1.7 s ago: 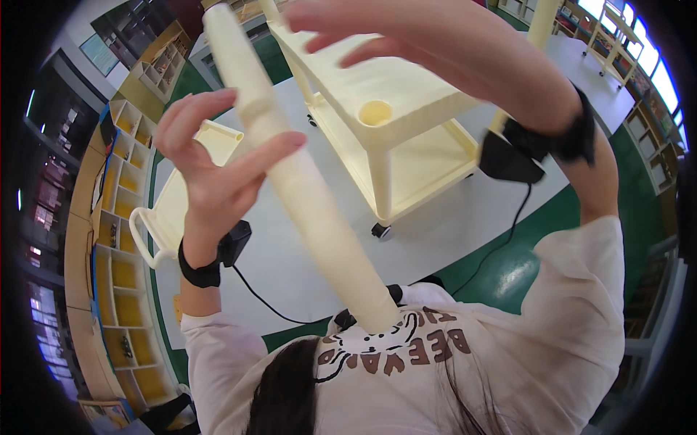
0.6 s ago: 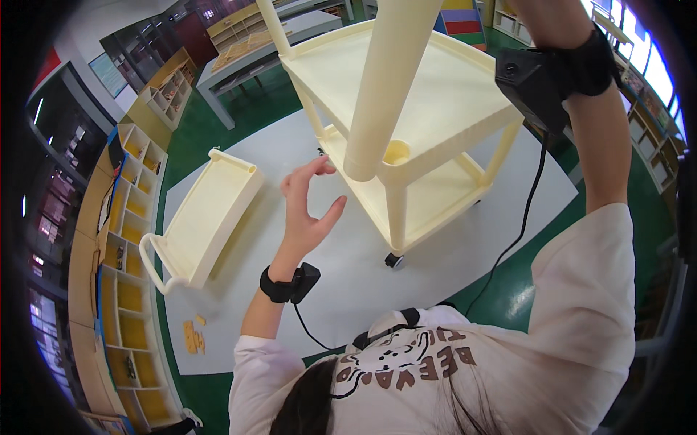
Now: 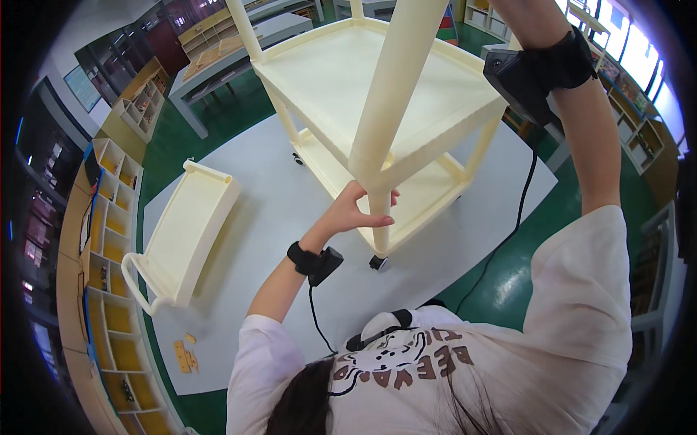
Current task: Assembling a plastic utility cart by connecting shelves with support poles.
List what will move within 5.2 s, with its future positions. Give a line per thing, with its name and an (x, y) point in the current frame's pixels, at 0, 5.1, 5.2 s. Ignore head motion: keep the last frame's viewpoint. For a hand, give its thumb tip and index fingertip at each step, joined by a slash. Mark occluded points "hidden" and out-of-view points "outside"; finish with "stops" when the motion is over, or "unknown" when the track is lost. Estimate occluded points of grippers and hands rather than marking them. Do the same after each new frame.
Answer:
cream plastic support pole: (405, 49) (356, 92) (352, 87)
cream two-shelf wheeled cart frame: (381, 130) (367, 152) (368, 147)
left hand: (389, 224)/(393, 195) (389, 217)/(382, 215) (387, 212)/(382, 211)

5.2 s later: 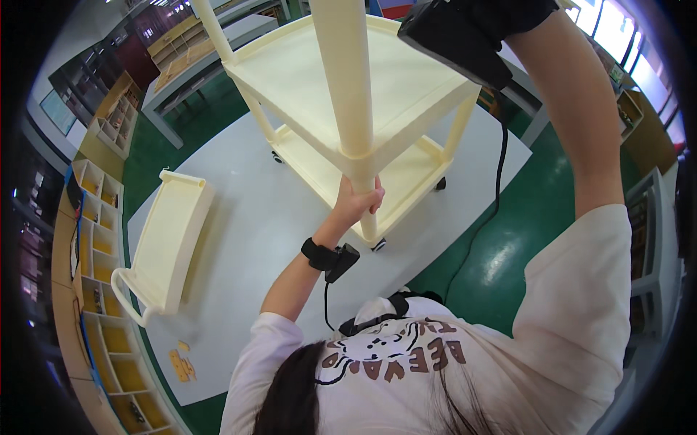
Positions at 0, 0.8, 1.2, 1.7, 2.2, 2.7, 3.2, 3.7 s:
cream plastic support pole: (342, 38) (338, 81) (348, 48) (338, 19) (329, 32) (333, 51) (351, 61) (331, 52)
cream two-shelf wheeled cart frame: (357, 122) (361, 145) (338, 134) (332, 121) (333, 116) (331, 125) (331, 131) (343, 133)
left hand: (383, 193)/(377, 192) (372, 178)/(368, 182) (382, 182)/(378, 183) (389, 192)/(380, 191) (379, 187)/(375, 183) (379, 178)/(372, 186) (384, 173)/(377, 183) (374, 191)/(367, 188)

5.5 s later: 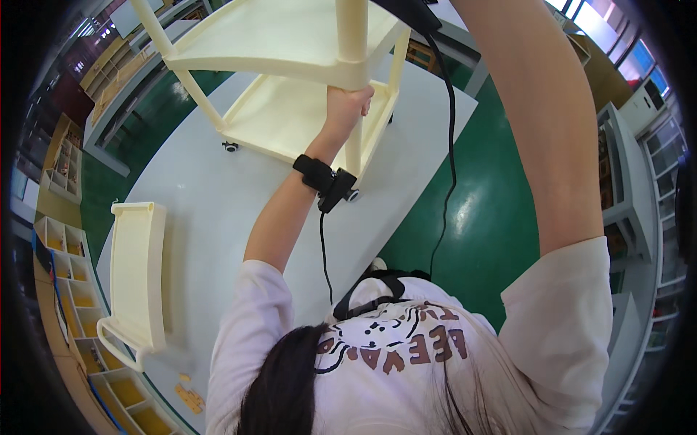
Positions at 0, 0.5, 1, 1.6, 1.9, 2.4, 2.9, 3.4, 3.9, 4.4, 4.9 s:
cream plastic support pole: (351, 11) outside outside outside (521, 33) outside outside outside outside outside outside
cream two-shelf wheeled cart frame: (300, 71) (309, 73) (308, 75) (318, 78) (314, 65) (338, 64) (341, 43) (336, 56) (350, 65) (340, 61) (340, 61)
cream tray shelf with handle: (135, 277) (135, 277) (135, 277) (135, 277) (135, 277) (135, 277) (135, 277) (135, 277) (135, 277) (152, 252) (154, 250)
left hand: (371, 88)/(366, 91) (374, 111)/(366, 110) (370, 114)/(363, 116) (327, 144)/(322, 130) (221, 157)/(190, 166) (258, 144)/(249, 141) (290, 142)/(275, 131) (188, 211)/(182, 211) (171, 232)/(151, 227) (187, 237)/(170, 231) (183, 227)/(169, 240)

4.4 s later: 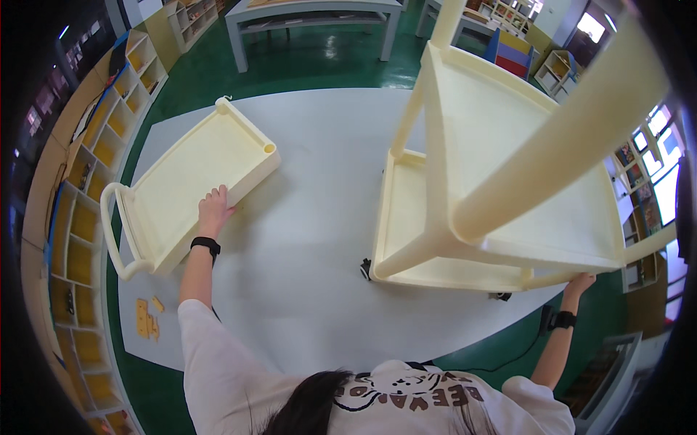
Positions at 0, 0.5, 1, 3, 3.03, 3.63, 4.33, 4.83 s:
cream plastic support pole: (653, 243) (653, 243) (653, 243) (666, 188) (664, 186) (656, 171) (616, 138) (527, 145)
cream two-shelf wheeled cart frame: (485, 207) (485, 207) (485, 207) (498, 232) (497, 231) (503, 227) (496, 227) (497, 233)
cream tray shelf with handle: (194, 185) (196, 187) (203, 192) (202, 199) (200, 200) (197, 201) (200, 204) (203, 204)
left hand: (232, 209)/(221, 192) (235, 202)/(214, 201) (241, 200)/(214, 201) (234, 193)/(218, 181) (232, 193)/(216, 183) (219, 189)/(208, 190) (232, 200)/(207, 203) (233, 199)/(208, 202)
right hand: (589, 263)/(585, 260) (587, 262)/(586, 258) (586, 262)/(582, 265) (618, 238)/(625, 237) (618, 235)/(624, 233) (625, 211)/(632, 209) (610, 176)/(618, 167) (595, 191)/(604, 178)

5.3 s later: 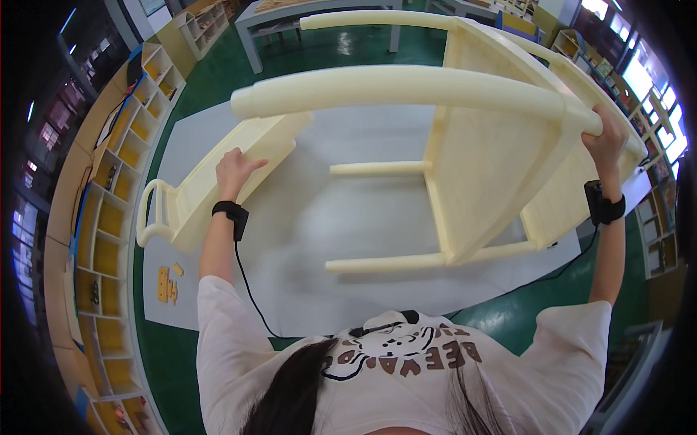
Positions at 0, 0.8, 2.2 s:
cream plastic support pole: (419, 85) (430, 164) (430, 164)
cream two-shelf wheeled cart frame: (517, 152) (519, 138) (519, 138)
cream tray shelf with handle: (227, 174) (238, 163) (234, 142)
left hand: (264, 163)/(240, 167) (269, 159)/(242, 163) (241, 205)/(224, 209)
right hand: (587, 117)/(594, 114) (590, 177)/(608, 169) (259, 135)/(275, 81)

